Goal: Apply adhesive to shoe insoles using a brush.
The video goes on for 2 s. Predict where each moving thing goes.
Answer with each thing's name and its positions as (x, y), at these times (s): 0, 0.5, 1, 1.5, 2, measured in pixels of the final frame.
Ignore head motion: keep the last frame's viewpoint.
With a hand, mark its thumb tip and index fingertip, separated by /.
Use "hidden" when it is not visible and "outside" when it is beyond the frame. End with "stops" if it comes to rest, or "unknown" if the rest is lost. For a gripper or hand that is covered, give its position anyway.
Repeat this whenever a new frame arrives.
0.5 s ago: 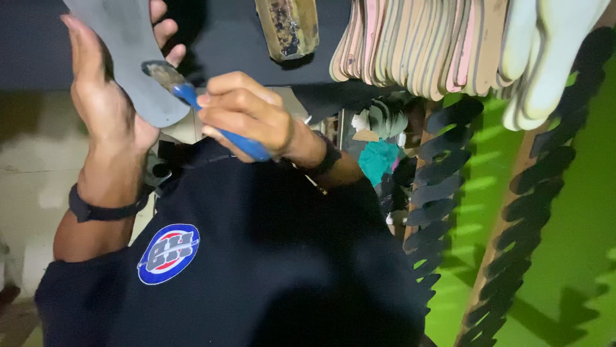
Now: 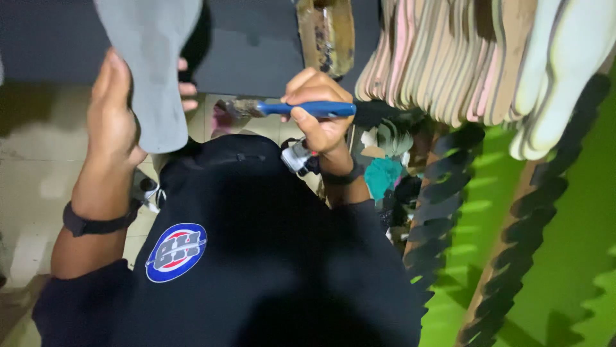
gray shoe insole: (152, 53) (158, 56) (133, 65) (23, 96) (47, 77)
blue-handled brush: (286, 109) (281, 109) (282, 121) (288, 118) (288, 117)
left hand: (112, 56)/(151, 40) (128, 69)/(153, 77) (103, 85)/(124, 97) outside outside/(13, 88)

